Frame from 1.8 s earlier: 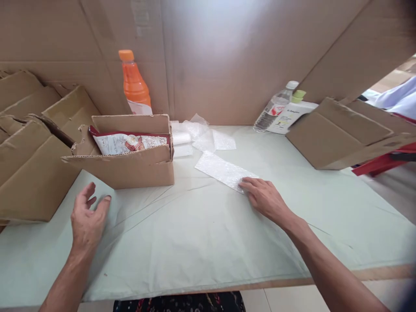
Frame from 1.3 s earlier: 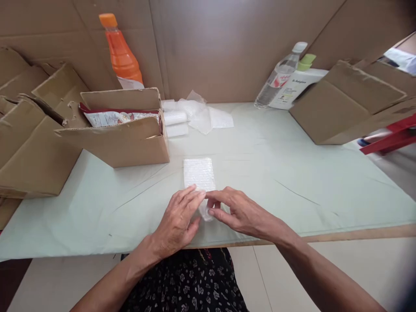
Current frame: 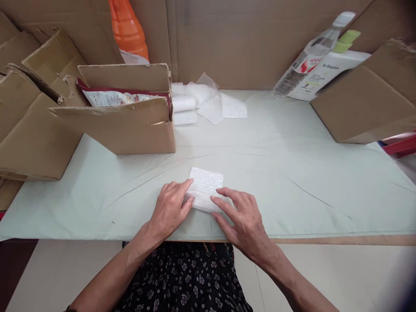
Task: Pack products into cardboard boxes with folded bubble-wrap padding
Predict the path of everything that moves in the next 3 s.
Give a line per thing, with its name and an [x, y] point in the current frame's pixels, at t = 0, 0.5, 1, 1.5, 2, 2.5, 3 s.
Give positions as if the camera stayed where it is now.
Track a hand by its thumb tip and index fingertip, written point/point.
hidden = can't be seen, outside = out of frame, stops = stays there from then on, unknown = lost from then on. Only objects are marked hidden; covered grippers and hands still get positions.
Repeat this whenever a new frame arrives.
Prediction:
cardboard box with white and maroon snack bags: [127, 114] [127, 114] [127, 114] [134, 115] [133, 114] [150, 119] [86, 121]
bubble-wrap strip: [205, 189] [203, 200] [199, 206] [125, 48] [133, 98] [137, 124] [137, 124]
left hand: [190, 195]/[194, 181] [193, 198]/[195, 184] [185, 200]/[189, 179] [101, 137]/[108, 130] [84, 137]/[40, 106] [122, 155]/[108, 134] [118, 176]/[98, 151]
right hand: [215, 207]/[209, 198] [210, 202]/[209, 190] [209, 204]/[203, 199] [145, 51]/[157, 55] [137, 91]/[138, 92] [175, 136]/[181, 127] [130, 129]/[125, 106]

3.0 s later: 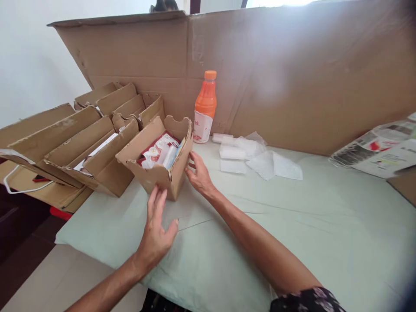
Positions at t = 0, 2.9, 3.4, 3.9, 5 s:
cardboard box with white and maroon snack bags: [161, 159] [170, 129] stops
cardboard box with red snack bags: [406, 186] [196, 197] [194, 189] [196, 192] [236, 161]
long bubble-wrap strip: [233, 153] [233, 153] [245, 160] [368, 249] [368, 249]
left hand: [172, 215]/[166, 189] [156, 213]/[156, 204] [159, 213]/[158, 196] [162, 211]/[160, 203] [206, 182]/[200, 176]
right hand: [186, 169]/[187, 150] [240, 222]/[228, 210] [255, 182]/[249, 177] unknown

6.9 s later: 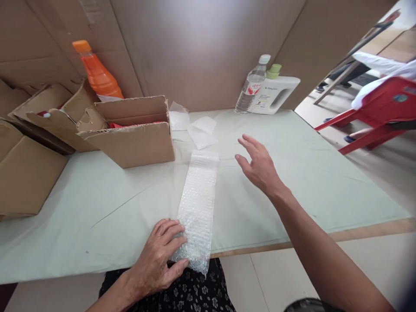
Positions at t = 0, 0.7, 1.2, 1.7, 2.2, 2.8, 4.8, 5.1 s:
cardboard box with red snack bags: [133, 135] [133, 135] [133, 135] [133, 135] [133, 135] [133, 135] [120, 176] [113, 169]
long bubble-wrap strip: [198, 208] [187, 215] [173, 218] [176, 210] [176, 212] [176, 220] [114, 186] [122, 182]
left hand: [183, 255]/[187, 242] [163, 251]/[176, 227] [169, 228]/[175, 209] [171, 237]/[177, 218] [172, 237]/[181, 220] [172, 228]/[178, 211] [88, 208]/[90, 209] [73, 212]/[43, 196]
right hand: [232, 158]/[229, 144] [206, 263]/[195, 258] [215, 247]/[219, 229] [196, 237]/[188, 231] [198, 237]/[190, 229] [198, 238]/[192, 226] [158, 178]/[161, 183] unknown

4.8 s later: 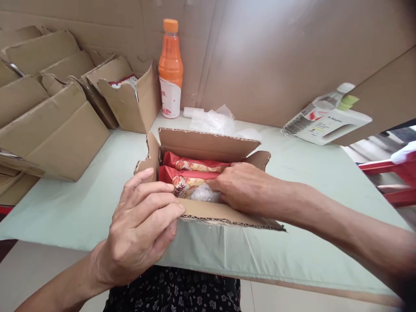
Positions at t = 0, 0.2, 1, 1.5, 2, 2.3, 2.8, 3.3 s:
cardboard box with red snack bags: [208, 182] [202, 171] [223, 173] [95, 141] [92, 133] stops
long bubble-wrap strip: [205, 192] [214, 190] stops
left hand: [173, 208]/[184, 212] [147, 204]/[142, 186] [186, 223]/[169, 185] [115, 200]/[83, 181] [119, 187]/[96, 171] [114, 188]/[103, 180] [128, 195]/[130, 186] [177, 175]/[177, 171]

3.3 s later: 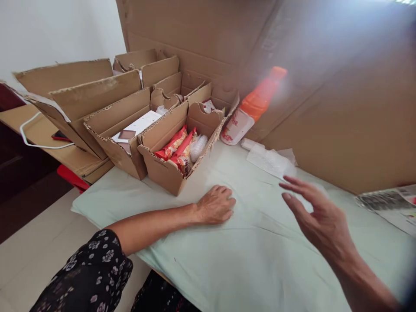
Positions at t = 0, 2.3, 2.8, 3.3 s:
folded bubble-wrap piece: hidden hidden [176, 95] [179, 69]

